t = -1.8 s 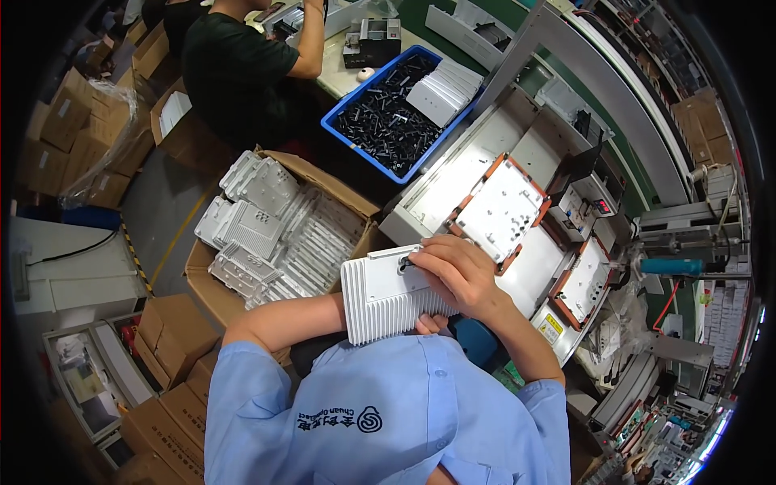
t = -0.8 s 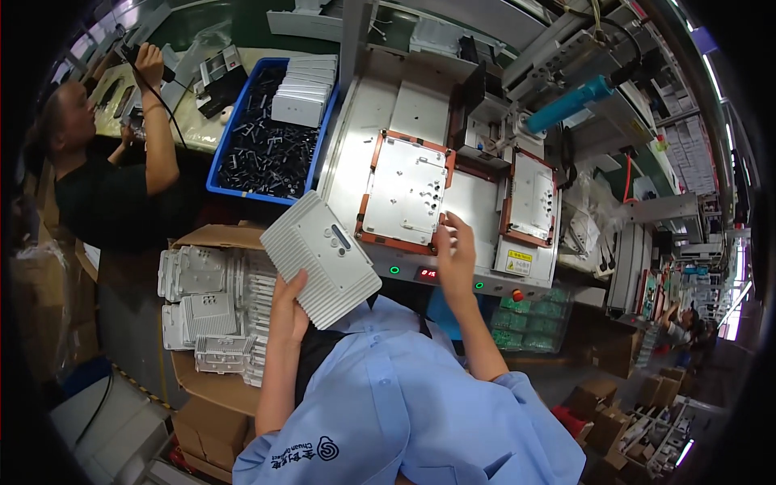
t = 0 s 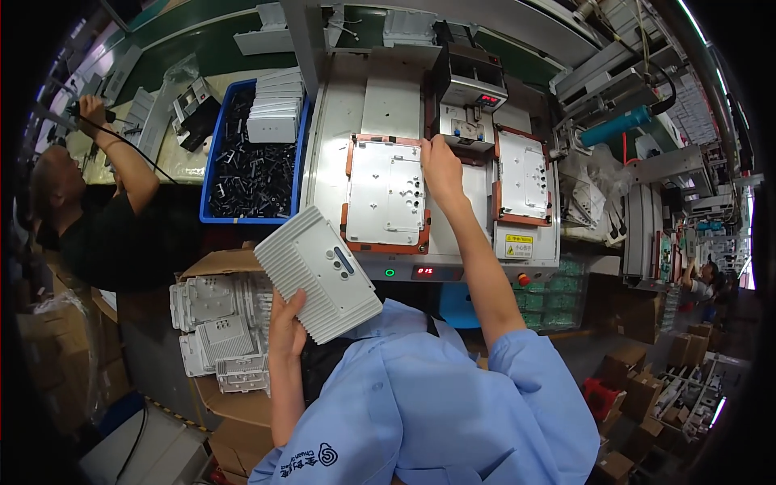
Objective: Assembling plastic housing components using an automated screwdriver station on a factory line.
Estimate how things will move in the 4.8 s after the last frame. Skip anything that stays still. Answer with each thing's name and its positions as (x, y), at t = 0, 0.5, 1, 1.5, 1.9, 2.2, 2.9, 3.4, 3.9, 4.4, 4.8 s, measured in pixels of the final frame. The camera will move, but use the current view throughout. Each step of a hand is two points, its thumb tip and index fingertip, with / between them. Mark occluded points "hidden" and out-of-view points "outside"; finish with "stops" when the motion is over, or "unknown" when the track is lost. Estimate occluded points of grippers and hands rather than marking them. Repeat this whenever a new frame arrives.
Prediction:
white ribbed plastic housing: (318, 274) (311, 263) (279, 228) (304, 239) (294, 243) (268, 254) (235, 286) (235, 270) (292, 237) (458, 284) (428, 290)
white ribbed plastic housing: (386, 193) (386, 188) (623, 213) (587, 198) stops
small white cover plate: (272, 129) (272, 129) (272, 129) (272, 129) (272, 129) (272, 129) (277, 120) (246, 197) (306, 203) hidden hidden
small black plastic insert: (343, 259) (324, 248) (319, 233) (314, 217) (311, 220) (281, 227) (242, 258) (242, 240) hidden hidden hidden
left hand: (300, 290)/(293, 267) (289, 278)/(289, 254) (257, 251)/(272, 229) (285, 260)/(285, 243) (276, 256)/(272, 238) (252, 267)/(246, 253) (232, 304)/(222, 288) (237, 287)/(225, 271) (302, 263)/(279, 239) (413, 310)/(424, 300) (404, 316)/(430, 302)
right hand: (421, 140)/(432, 145) (391, 203)/(414, 193) (617, 231)/(617, 227) (578, 203)/(573, 204) (609, 189)/(609, 185) (359, 149)/(350, 132) (278, 133)/(265, 107) (243, 203)/(237, 157) (315, 222)/(319, 169) (502, 239)/(481, 219) (474, 275)/(458, 255)

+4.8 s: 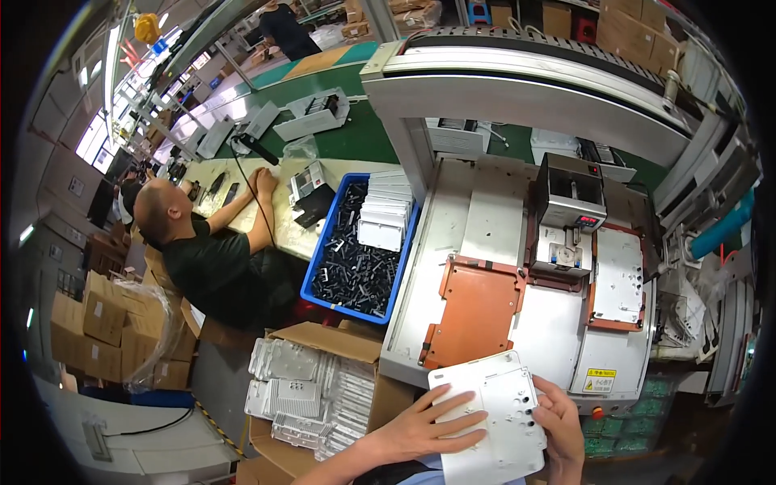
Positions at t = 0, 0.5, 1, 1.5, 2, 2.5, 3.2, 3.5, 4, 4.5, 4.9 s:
white ribbed plastic housing: (487, 418) (473, 380) (475, 314) (474, 310) (474, 309) (474, 309) (476, 307) (474, 307) (470, 306) (483, 293) (483, 293)
left hand: (456, 437)/(483, 431) (462, 406)/(477, 376) (491, 349)/(482, 310) (487, 349)/(481, 308) (485, 348)/(478, 306) (484, 343)/(476, 303) (488, 338)/(480, 298) (484, 342)/(477, 302) (479, 342)/(472, 300) (317, 351)/(321, 347) (353, 418)/(348, 410)
right hand: (536, 412)/(530, 387) (508, 392)/(505, 376) (508, 322)/(510, 313) (508, 318)/(514, 317) (508, 269)/(523, 272) (511, 271)/(518, 262) (499, 361)/(511, 350) (487, 375)/(501, 365) (483, 371)/(487, 364) (508, 393)/(510, 381) (521, 374)/(524, 369)

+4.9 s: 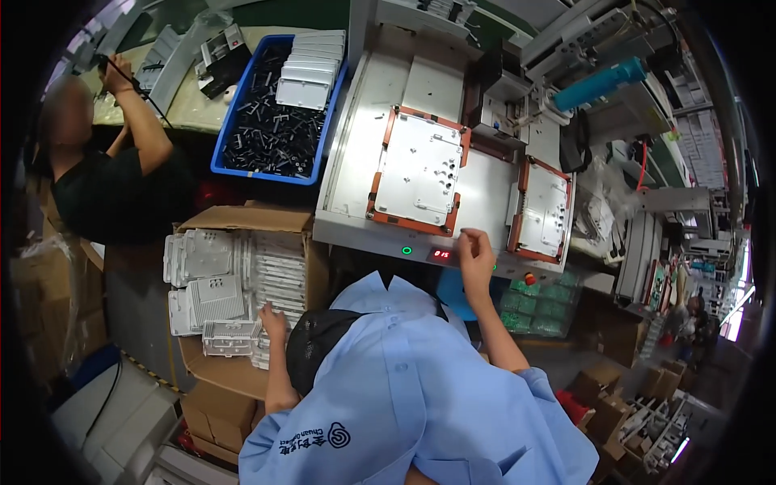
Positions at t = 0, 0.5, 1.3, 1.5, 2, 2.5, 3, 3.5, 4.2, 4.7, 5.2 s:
white ribbed plastic housing: (543, 211) (543, 211) (543, 211) (543, 211) (543, 211) (543, 211) (545, 213) (611, 225) (602, 216) stops
white ribbed plastic housing: hidden hidden hidden hidden hidden (204, 306) (177, 272) (343, 245) (373, 274) (349, 272) (262, 271)
left hand: (278, 311)/(270, 303) (259, 315)/(255, 307) (216, 326)/(213, 326) (221, 329)/(218, 329) (225, 326)/(222, 327) (211, 307)/(209, 307) (185, 256)/(201, 228) (338, 220)/(394, 210) (376, 236)/(402, 216) (344, 242)/(375, 220) (253, 287)/(249, 273)
right hand: (462, 237)/(463, 233) (409, 257)/(417, 267) (551, 253)/(552, 252) (562, 227)/(564, 233) (564, 185)/(564, 182) (544, 223)/(551, 221) (551, 226)/(561, 223) (604, 239)/(607, 234) (611, 223)/(611, 222) (394, 259)/(381, 239) (279, 173)/(278, 167)

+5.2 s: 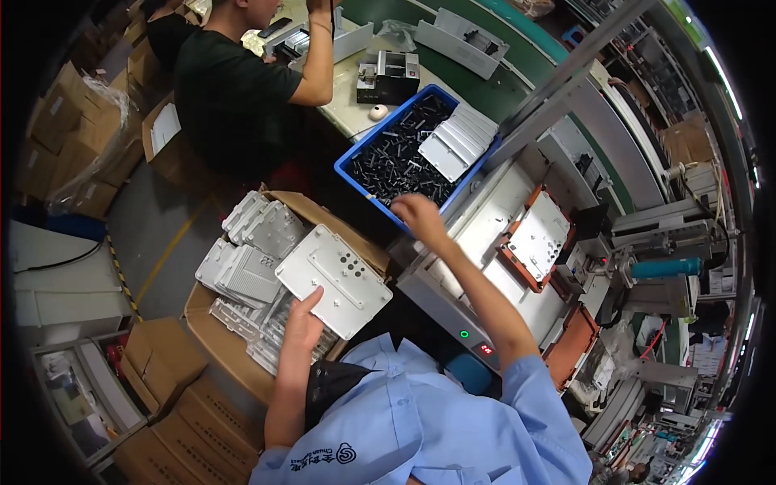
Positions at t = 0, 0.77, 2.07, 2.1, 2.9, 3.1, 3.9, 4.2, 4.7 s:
white ribbed plastic housing: (333, 281) (326, 272) (419, 246) (427, 254) (522, 312) (526, 310) (537, 324) (539, 333) (531, 337)
small black plastic insert: hidden hidden (493, 299) (498, 305) (568, 356) (569, 354) (571, 358) (573, 362) (565, 361)
left hand: (319, 290)/(317, 274) (303, 265)/(314, 257) (396, 266)/(396, 255) (408, 268)/(409, 258) (516, 333)/(506, 302) (520, 331)/(511, 301) (522, 344)/(524, 311) (529, 356)/(529, 325) (515, 365)/(521, 336)
right hand: (395, 210)/(395, 203) (411, 175)/(411, 167) (489, 311)/(486, 301) (495, 316)/(493, 306) (562, 358)/(574, 353) (562, 358)/(573, 354) (559, 369)/(571, 363) (565, 371)/(579, 363) (561, 368)/(578, 361)

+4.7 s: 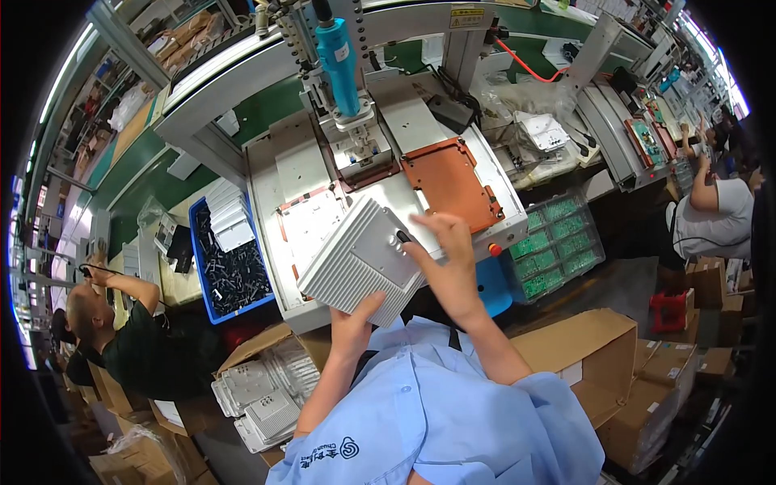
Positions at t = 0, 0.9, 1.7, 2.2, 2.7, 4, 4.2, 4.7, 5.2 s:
white ribbed plastic housing: (364, 262) (264, 355) (263, 353) (266, 369) (265, 368) (302, 292) (301, 294) (300, 302) (273, 336)
small black plastic insert: (404, 239) (258, 329) (262, 328) (263, 344) (261, 342) (321, 262) (320, 265) (317, 272) (276, 308)
small black plastic insert: hidden hidden hidden hidden hidden (322, 244) (321, 247) (322, 249) (275, 254)
left hand: (378, 297)/(363, 269) (262, 369)/(259, 354) (263, 368)/(261, 353) (266, 382)/(267, 369) (265, 381)/(266, 368) (301, 307)/(299, 290) unknown
right hand: (414, 245)/(415, 222) (356, 228)/(354, 221) (277, 238)/(276, 232) (265, 259)/(262, 255) (247, 256)/(247, 250) (327, 247)/(321, 238) (326, 250)/(320, 242) (326, 252)/(320, 242) (280, 259)/(270, 248)

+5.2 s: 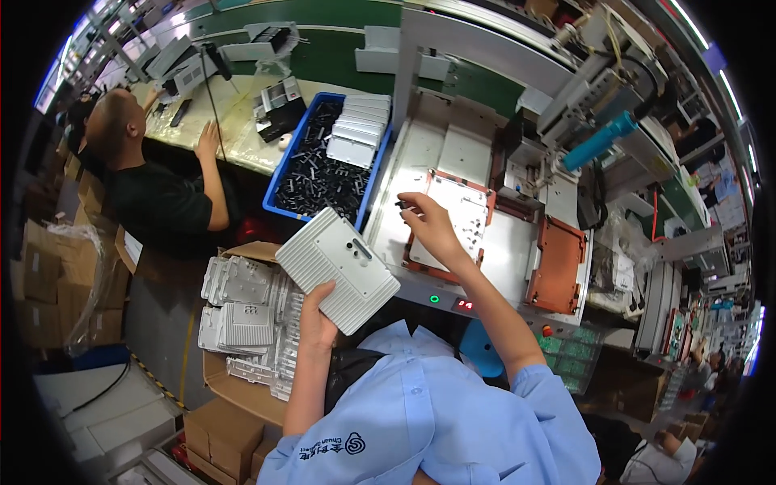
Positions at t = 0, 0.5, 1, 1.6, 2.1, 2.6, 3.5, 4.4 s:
white ribbed plastic housing: (337, 270) (293, 298) (291, 291) (324, 253) (426, 255) (540, 331) (546, 264) (550, 266)
small white cover plate: (350, 152) (354, 150) (354, 155) (348, 223) (453, 245) hidden hidden hidden
small black plastic insert: (361, 249) (308, 274) (307, 266) hidden hidden hidden hidden hidden
left hand: (331, 284)/(332, 268) (289, 311)/(289, 296) (287, 303)/(286, 289) (323, 269)/(321, 252) (428, 277)/(420, 251) (514, 333)/(545, 329) (546, 280)/(563, 266) (543, 292)/(565, 268)
right hand: (404, 211)/(400, 195) (354, 160)/(353, 140) (351, 165)/(351, 140) (357, 223)/(360, 199) (462, 255)/(478, 229) (587, 309)/(567, 298) (567, 271)/(566, 267) (566, 304)/(569, 302)

